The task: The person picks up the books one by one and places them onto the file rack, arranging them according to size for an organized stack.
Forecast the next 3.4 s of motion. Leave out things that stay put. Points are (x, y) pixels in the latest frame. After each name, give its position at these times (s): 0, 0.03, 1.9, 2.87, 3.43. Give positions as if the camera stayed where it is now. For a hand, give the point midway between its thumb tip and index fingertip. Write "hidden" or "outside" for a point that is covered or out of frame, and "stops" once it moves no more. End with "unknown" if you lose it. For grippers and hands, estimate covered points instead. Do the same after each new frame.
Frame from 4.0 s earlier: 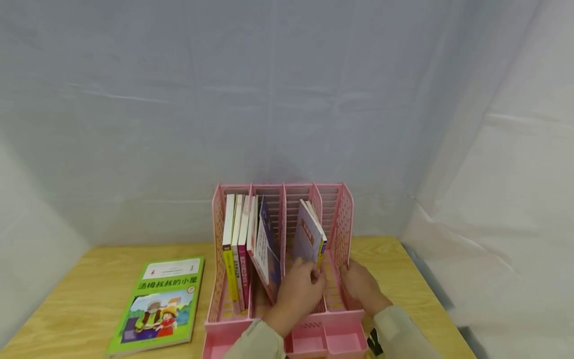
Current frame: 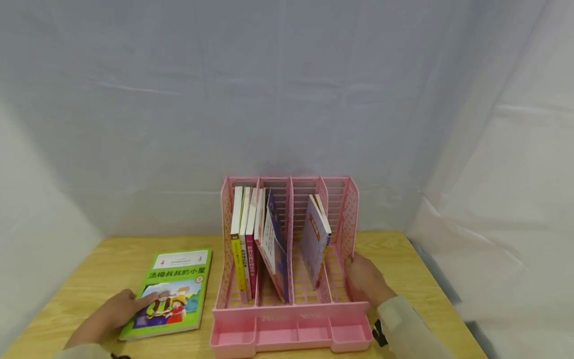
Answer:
green illustrated book: (171, 292) (171, 292) (163, 248) (151, 240) hidden
left hand: (145, 294) (145, 294) (165, 269) (155, 262) unknown

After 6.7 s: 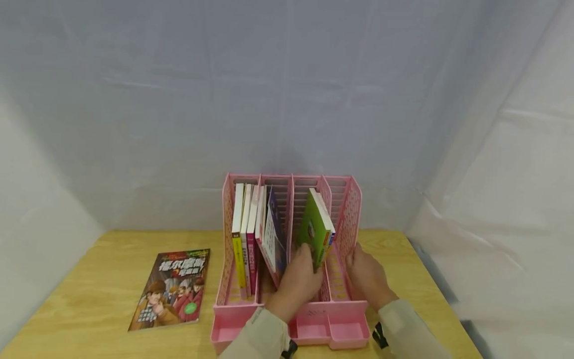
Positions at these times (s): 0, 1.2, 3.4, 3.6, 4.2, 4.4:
dark red Sherlock Holmes book: (172, 288) (172, 288) (181, 267) (171, 262) (124, 237) hidden
left hand: (310, 257) (151, 284) (170, 254) unknown

